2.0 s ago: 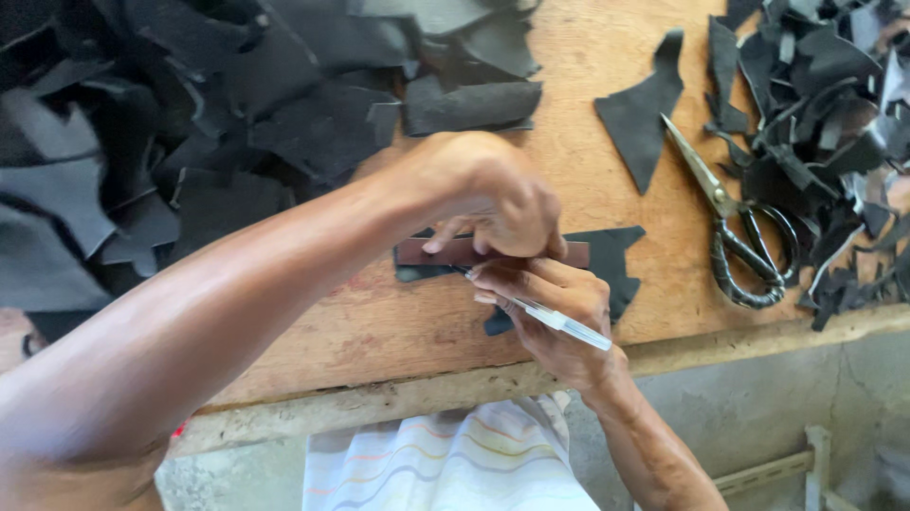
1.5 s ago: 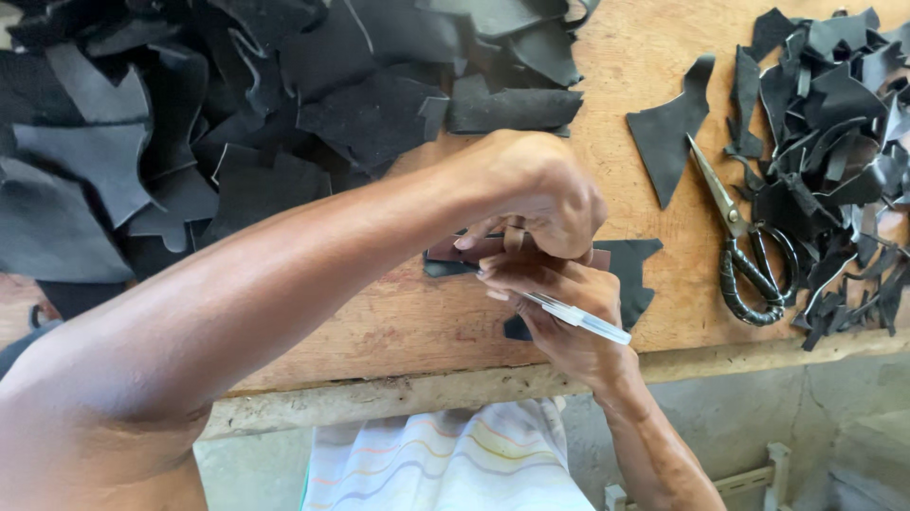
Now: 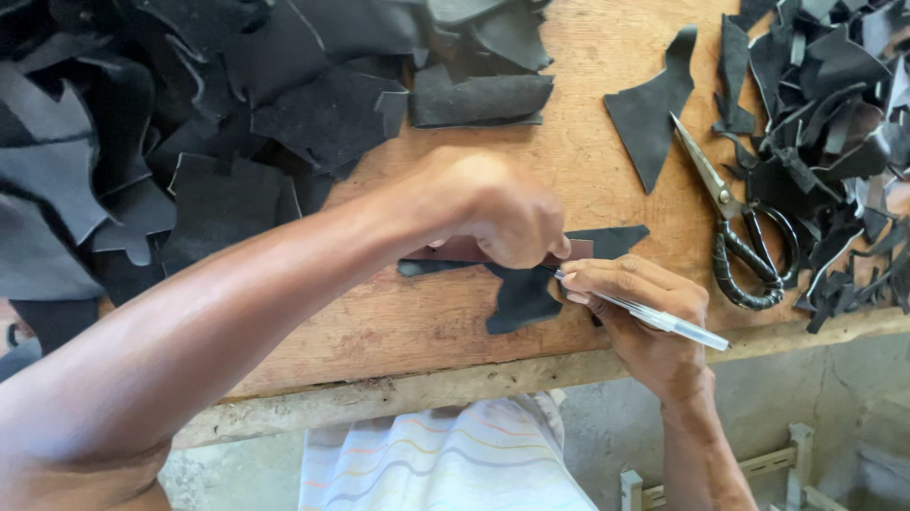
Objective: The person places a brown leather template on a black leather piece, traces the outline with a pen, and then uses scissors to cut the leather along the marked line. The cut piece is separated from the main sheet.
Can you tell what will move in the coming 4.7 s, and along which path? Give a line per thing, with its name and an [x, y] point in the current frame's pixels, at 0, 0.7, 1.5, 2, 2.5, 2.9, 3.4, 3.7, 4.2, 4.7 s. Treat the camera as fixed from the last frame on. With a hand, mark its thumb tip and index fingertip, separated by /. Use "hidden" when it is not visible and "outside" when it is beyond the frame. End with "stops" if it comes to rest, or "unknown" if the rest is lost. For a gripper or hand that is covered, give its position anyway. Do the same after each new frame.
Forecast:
brown leather template strip: [469, 250] [504, 254] [488, 265] [487, 268] [490, 267] [490, 267] [489, 267] [489, 267] [471, 288] [428, 292]
clear ballpoint pen: [647, 312] [572, 244] [719, 264] [638, 280] [640, 282] [635, 262] [635, 256] [636, 258] [546, 76] [546, 76]
small black leather piece: [604, 244] [590, 288] [596, 257] [596, 257] [596, 257] [596, 257] [596, 257] [596, 257] [596, 257] [603, 271]
left hand: [512, 242]/[544, 252] [525, 292]/[550, 255] [530, 299]/[546, 263] [522, 310]/[542, 269] [523, 315]/[545, 268] [526, 313]/[548, 267] [524, 311]/[546, 264] [522, 311]/[544, 266] [507, 303]/[520, 266] [560, 252]/[576, 224]
right hand: [581, 291]/[574, 278] [563, 279]/[576, 241] [650, 262]/[627, 266] [579, 281]/[587, 264] [580, 279]/[589, 261] [574, 259]/[581, 248] [574, 254]/[580, 242] [576, 253]/[584, 242] [569, 138]/[593, 143] [721, 261]/[762, 232]

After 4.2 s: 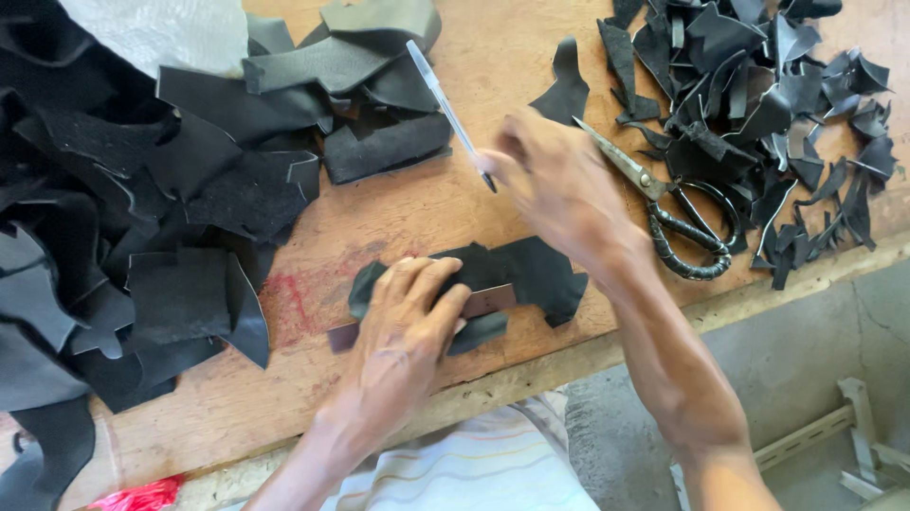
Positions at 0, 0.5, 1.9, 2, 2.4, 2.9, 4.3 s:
brown leather template strip: [427, 315] [411, 327] stops
black-handled scissors: [651, 186] [651, 191] [598, 348] [593, 347] [592, 346] [586, 344] [581, 346]
small black leather piece: [537, 273] [546, 273] [542, 199] [543, 204] [538, 209] stops
left hand: [460, 322]/[464, 285] [509, 263]/[516, 234] [571, 242]/[566, 223] [574, 248]/[565, 227] [568, 249]/[568, 250] [561, 243]/[562, 244] [561, 243]/[561, 240]
right hand: [485, 159]/[510, 158] [667, 238]/[698, 203] [569, 409]/[573, 393] [562, 406]/[575, 396] [565, 391]/[571, 392] [558, 387]/[567, 388] [553, 384]/[568, 398]

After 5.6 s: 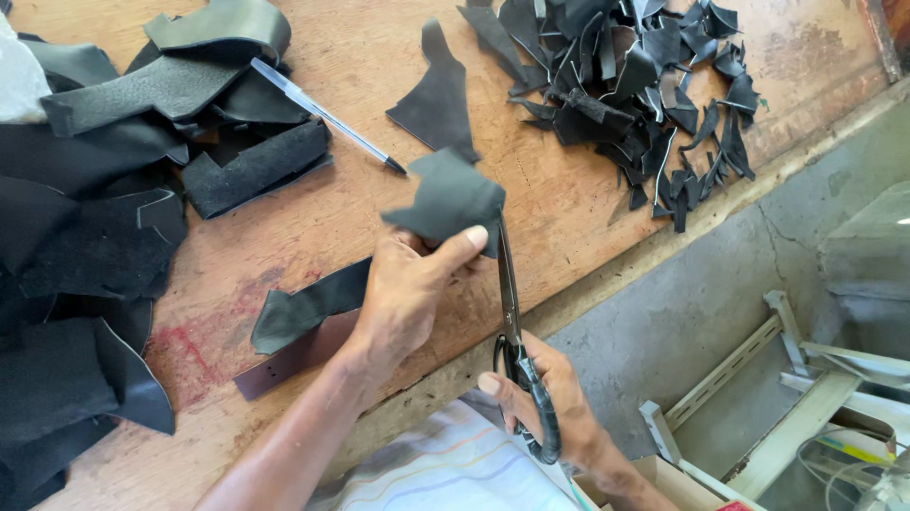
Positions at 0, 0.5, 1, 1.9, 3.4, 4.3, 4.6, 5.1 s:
black-handled scissors: [512, 329] [522, 331] [521, 333] [526, 372] [519, 312] [535, 323] [515, 333] [503, 324]
small black leather piece: [449, 199] [484, 205] [489, 217] [472, 192] [484, 234] [458, 209] [468, 228] [467, 230]
notched black leather offcut: hidden hidden hidden hidden [529, 237] [508, 209] stops
left hand: [478, 234]/[475, 227] [487, 249]/[481, 268] [491, 260]/[485, 275] [459, 214]/[462, 224] [479, 240]/[469, 260] [466, 223]/[470, 214] [463, 236]/[469, 240] [467, 236]/[471, 240]
right hand: [485, 380]/[505, 386] [512, 393]/[515, 386] [503, 387]/[518, 391] [564, 435]/[511, 419] [503, 368]/[521, 355] [526, 387]/[524, 376] [503, 400]/[517, 389] [482, 380]/[508, 375]

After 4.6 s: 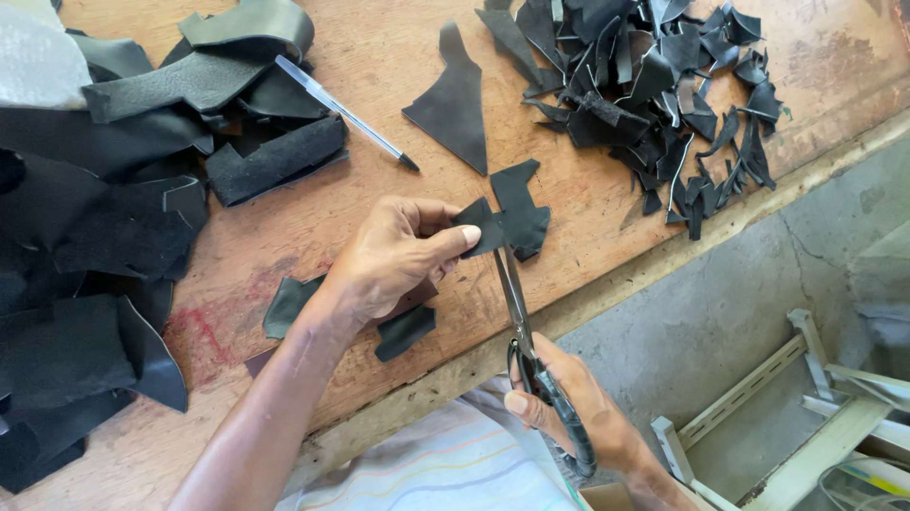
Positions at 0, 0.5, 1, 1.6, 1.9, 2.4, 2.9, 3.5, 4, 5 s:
small black leather piece: [479, 227] [478, 230] [478, 230] [477, 227] [479, 226] [478, 227] [478, 228] [481, 236] [482, 241] [487, 250]
left hand: [474, 236]/[480, 240] [478, 236]/[482, 240] [482, 236]/[482, 243] [476, 232]/[481, 241] [479, 231]/[484, 238] [481, 231]/[485, 240] [480, 232]/[484, 241] [478, 222]/[484, 241] [482, 230]/[487, 244] [493, 248]/[495, 261]
right hand: [506, 400]/[522, 390] [487, 379]/[514, 376] [488, 376]/[513, 379] [487, 378]/[508, 374] [486, 372]/[509, 374] [488, 373]/[510, 374] [484, 374]/[510, 378] [489, 381]/[512, 386] [488, 372]/[510, 377] [483, 373]/[505, 385]

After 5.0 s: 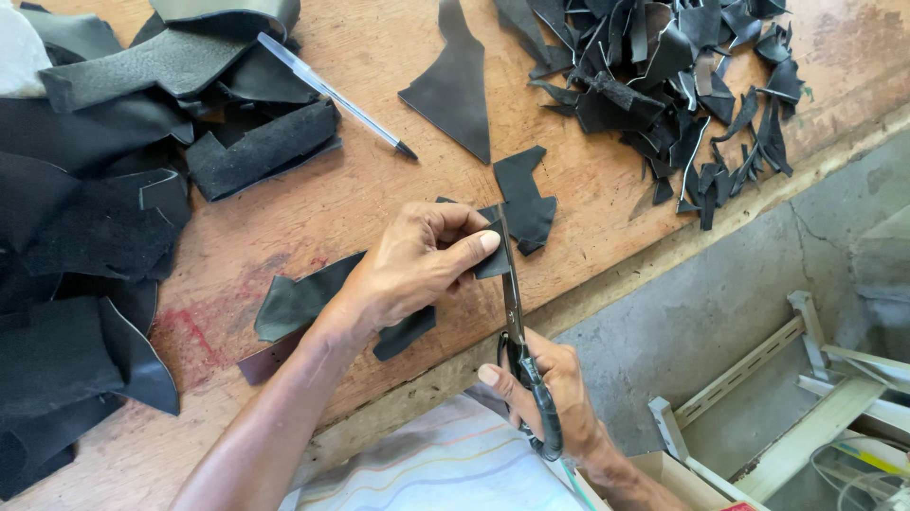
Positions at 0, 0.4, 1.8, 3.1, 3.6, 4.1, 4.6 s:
black-handled scissors: [515, 326] [555, 233] [567, 166] [520, 325] [514, 323] [606, 258] [652, 255]
small black leather piece: [489, 241] [381, 212] hidden hidden hidden [349, 203] [349, 203]
long irregular black leather piece: [307, 295] [307, 295] [455, 267] [437, 223] [437, 221] [484, 291] [523, 309]
left hand: [496, 240]/[498, 253] [386, 194]/[366, 195] [422, 357]/[419, 285] [434, 245]/[455, 201] [431, 237]/[448, 190] [482, 299]/[504, 259] [515, 314]/[515, 290]
right hand: [484, 368]/[508, 379] [510, 281]/[559, 281] [518, 281]/[534, 247] [508, 400]/[523, 382] [500, 396]/[525, 379] [547, 337]/[539, 316] [573, 321]/[577, 292]

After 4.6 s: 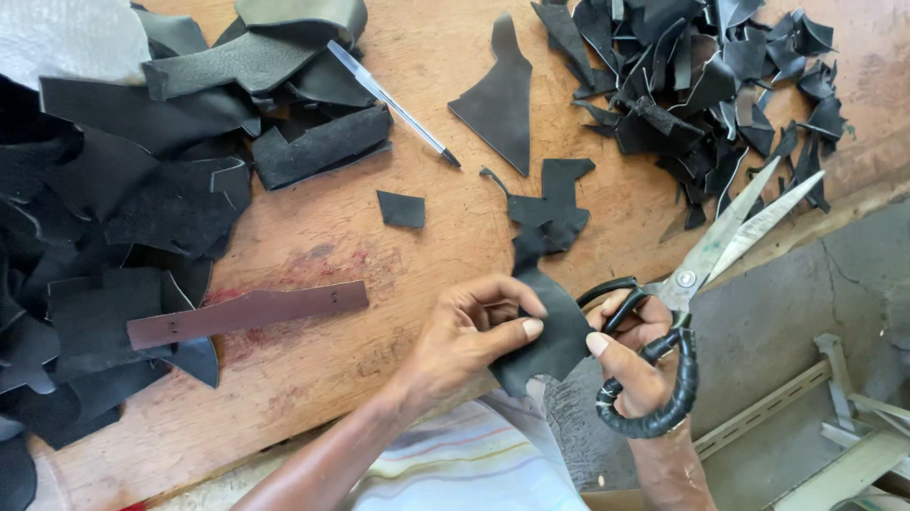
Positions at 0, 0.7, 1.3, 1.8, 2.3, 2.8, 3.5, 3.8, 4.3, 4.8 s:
black-handled scissors: [682, 282] [594, 313] [540, 337] [537, 331] [539, 332] [539, 333] [539, 335] [537, 335] [557, 332] [549, 339]
long irregular black leather piece: [547, 324] [491, 235] [480, 211] stops
left hand: [542, 328]/[543, 304] [498, 256]/[501, 217] [493, 238]/[491, 178] [494, 244]/[491, 168] [489, 251]/[490, 169] [488, 249]/[492, 165] [474, 235]/[491, 163] [473, 235]/[490, 163] [472, 229]/[487, 157] [470, 227]/[481, 157]
right hand: [597, 340]/[603, 312] [565, 376]/[567, 361] [519, 400]/[538, 393] [517, 389]/[532, 386] [520, 389]/[538, 391] [520, 393]/[539, 391] [519, 393]/[539, 394] [517, 392]/[538, 395] [539, 384]/[552, 386] [528, 391]/[546, 392]

